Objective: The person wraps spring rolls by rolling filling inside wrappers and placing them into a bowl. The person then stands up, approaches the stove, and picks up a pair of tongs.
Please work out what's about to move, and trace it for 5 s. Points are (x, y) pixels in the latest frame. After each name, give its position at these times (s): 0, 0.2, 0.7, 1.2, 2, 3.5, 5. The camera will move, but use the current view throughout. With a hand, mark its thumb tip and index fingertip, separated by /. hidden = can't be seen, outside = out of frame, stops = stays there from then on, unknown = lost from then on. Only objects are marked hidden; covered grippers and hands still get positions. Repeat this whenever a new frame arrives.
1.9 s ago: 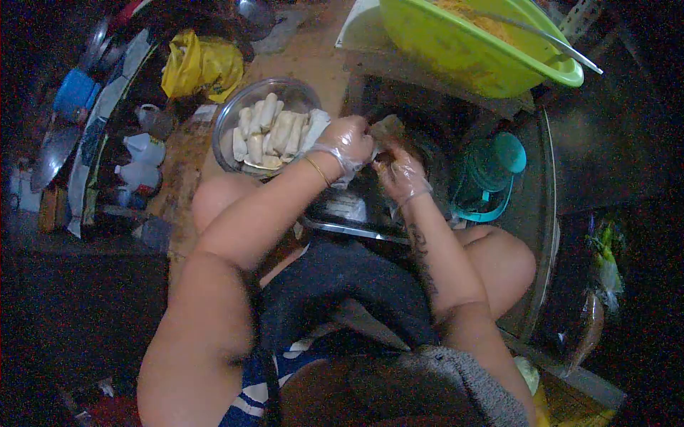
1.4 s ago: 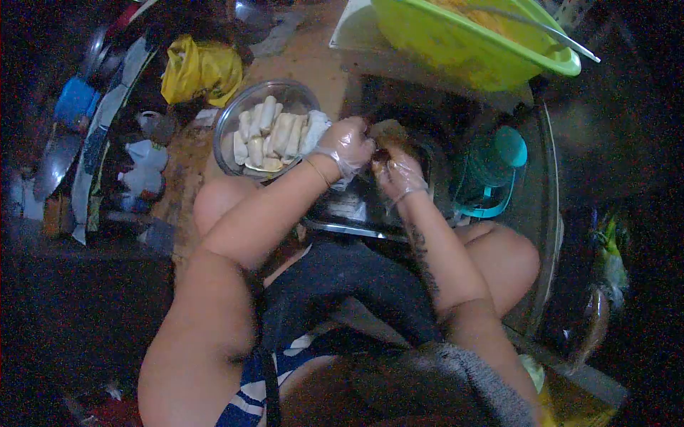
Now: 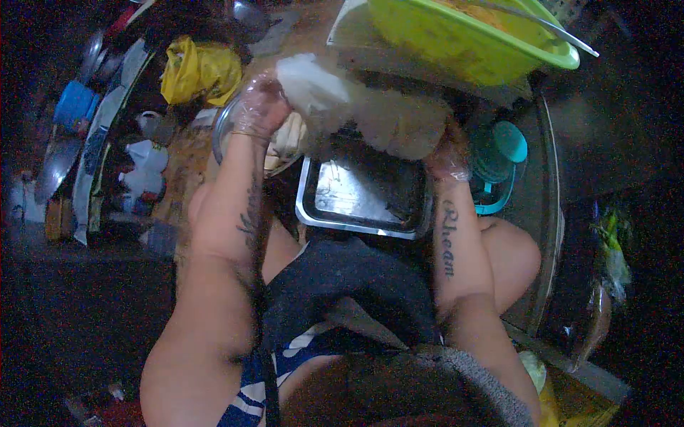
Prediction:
thin translucent spring roll wrapper: (398, 122) (405, 129) (394, 126) (378, 137) (377, 132) (362, 148) (381, 159)
white torn wrapper sheet: (311, 88) (302, 98) (314, 135) (281, 127) stops
left hand: (272, 70)/(296, 59) (262, 67)/(281, 58) (318, 106)/(321, 109) (347, 114)/(342, 116) (341, 110)/(328, 112) (341, 138)/(330, 135) (359, 147)/(357, 133)
right hand: (442, 120)/(430, 109) (452, 118)/(430, 106) (409, 125)/(402, 109) (426, 126)/(407, 116) (413, 118)/(403, 110) (380, 142)/(373, 134) (396, 137)/(392, 131)

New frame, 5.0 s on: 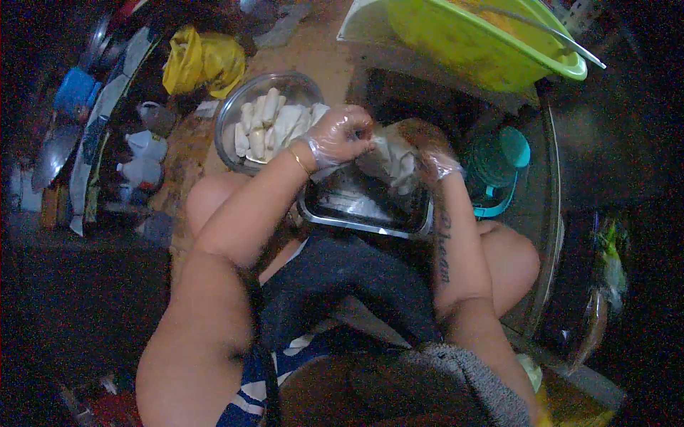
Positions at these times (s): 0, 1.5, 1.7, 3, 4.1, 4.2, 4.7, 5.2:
thin translucent spring roll wrapper: (391, 158) (383, 144) (365, 157) (358, 164) (374, 169) stops
left hand: (371, 145)/(370, 131) (380, 165)/(385, 146) (374, 138)/(369, 135) (376, 144)/(366, 141) (341, 159)/(341, 155) (345, 156)/(343, 152) (346, 169)/(346, 164) (351, 175)/(346, 173)
right hand: (406, 137)/(402, 130) (384, 154)/(379, 147) (383, 169)/(385, 157) (380, 165)/(376, 143) (389, 197)/(392, 180) (386, 186)/(389, 164) (386, 192)/(391, 168) (385, 194)/(385, 176)

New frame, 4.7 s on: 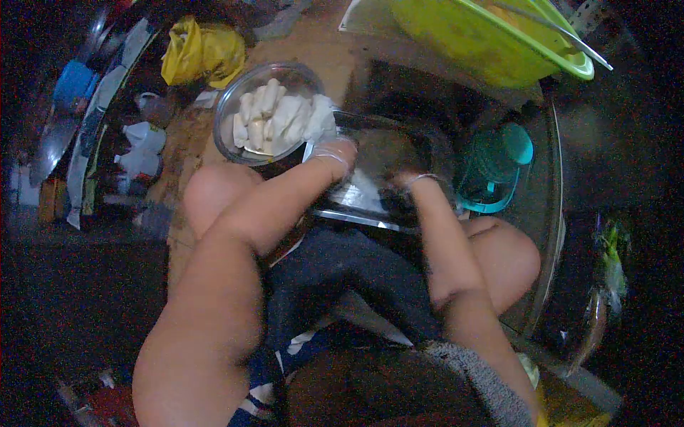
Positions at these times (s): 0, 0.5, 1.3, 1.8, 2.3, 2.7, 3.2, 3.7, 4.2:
thin translucent spring roll wrapper: (376, 163) (377, 162) (378, 166) (386, 134) (377, 148) (373, 168) (361, 182) (363, 180) (364, 175)
left hand: (346, 160)/(346, 155) (351, 166)/(346, 165) (361, 156)/(359, 152) (384, 145)/(380, 122) (366, 114)/(358, 110) (357, 174)/(358, 165) (349, 147)/(346, 147) (347, 146)/(345, 147) (359, 142)/(357, 137)
right hand: (386, 184)/(392, 160) (385, 186)/(385, 168) (377, 151)/(374, 127) (388, 139)/(391, 128) (408, 122)/(410, 118) (398, 163)/(392, 153) (379, 162)/(381, 138) (376, 174)/(385, 147) (377, 171)/(384, 151)

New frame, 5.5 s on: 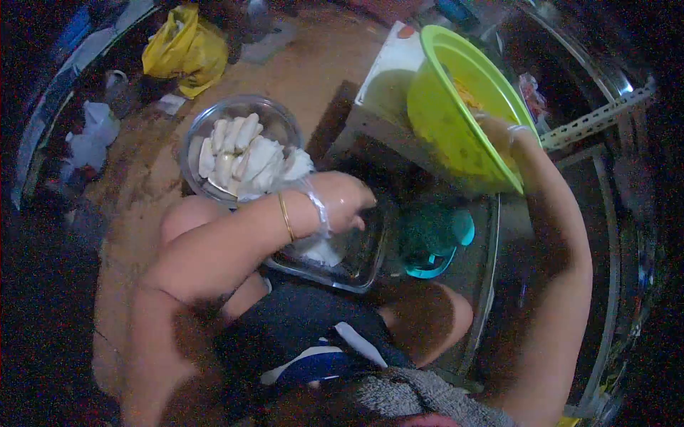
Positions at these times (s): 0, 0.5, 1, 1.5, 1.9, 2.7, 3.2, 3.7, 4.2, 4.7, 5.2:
thin translucent spring roll wrapper: (326, 248) (326, 248) (326, 248) (326, 248) (326, 248) (326, 248) (326, 248) (326, 248) (326, 248) (346, 214) (342, 199)
handful of orange shredded filling: hidden (484, 120) (501, 127) (555, 131) (326, 212) (322, 224) (316, 216) (330, 213) (320, 218) (322, 214) hidden
left hand: (359, 226)/(364, 205) (347, 211)/(354, 192) (347, 206)/(350, 189) (339, 185)/(343, 167) (305, 177)/(305, 166) (305, 217)/(305, 217) (304, 237)/(304, 235) (320, 234)/(319, 227) (307, 214)/(306, 210) (310, 239)/(308, 234) (315, 221)/(313, 218)
right hand: (457, 141)/(447, 127) (489, 143)/(476, 129) (510, 114)/(506, 109) (569, 154)/(537, 121) (324, 217)/(324, 209) (321, 237)/(327, 213) (333, 215)/(337, 205) (320, 225)/(326, 203) (320, 226)/(326, 203) (337, 200)/(344, 187) (332, 210)/(342, 190)

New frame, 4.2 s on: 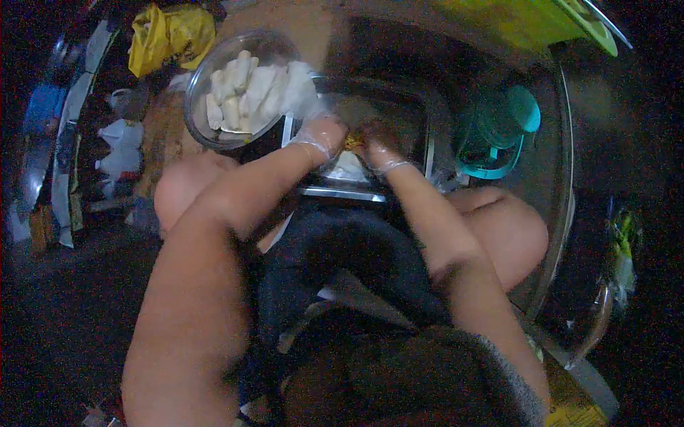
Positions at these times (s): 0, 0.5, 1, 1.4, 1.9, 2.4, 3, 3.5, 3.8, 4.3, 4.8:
thin translucent spring roll wrapper: (351, 147) (350, 142) (340, 129) (347, 125) (355, 133) (361, 134) (358, 135) (360, 136) (365, 141) stops
left hand: (335, 139)/(336, 135) (340, 167)/(340, 162) (343, 146)/(342, 143) (341, 129)/(334, 121) (343, 140)/(341, 129) (351, 153)/(350, 147) (344, 145)/(338, 141) (346, 136)/(340, 131) (346, 147)/(345, 144) (348, 140)/(347, 138) (345, 141)/(345, 140)
right hand: (354, 150)/(357, 124) (369, 119)/(377, 103) (360, 132)/(370, 108) (356, 134)/(363, 114) (355, 122)/(358, 111) (357, 130)/(360, 127) (354, 145)/(356, 132) (349, 139)/(349, 124) (358, 136)/(358, 132) (366, 139)/(363, 130) (372, 151)/(370, 124)

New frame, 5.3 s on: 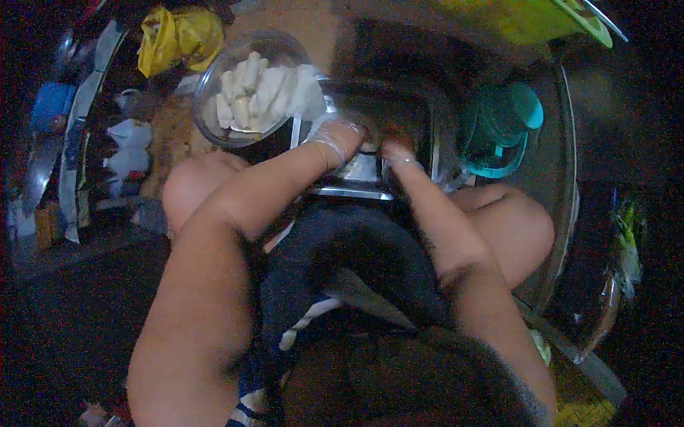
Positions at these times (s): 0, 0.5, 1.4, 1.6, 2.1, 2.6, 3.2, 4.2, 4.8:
thin translucent spring roll wrapper: (368, 143) (356, 138) (353, 137) (348, 136) (359, 149) (364, 145) (360, 147) (368, 135) (371, 111)
left hand: (354, 141)/(353, 138) (327, 135)/(323, 132) (345, 134)/(348, 129) (333, 133)/(331, 125) (343, 144)/(347, 138) (345, 147)/(347, 141) (344, 147)/(341, 140) (351, 139)/(350, 125) (367, 124)/(369, 100)
right hand: (380, 145)/(383, 131) (380, 143)/(376, 146) (356, 137)/(350, 130) (360, 141)/(354, 134) (362, 154)/(353, 143) (362, 149)/(362, 129) (360, 159)/(362, 140) (371, 141)/(369, 118) (382, 118)/(378, 114)

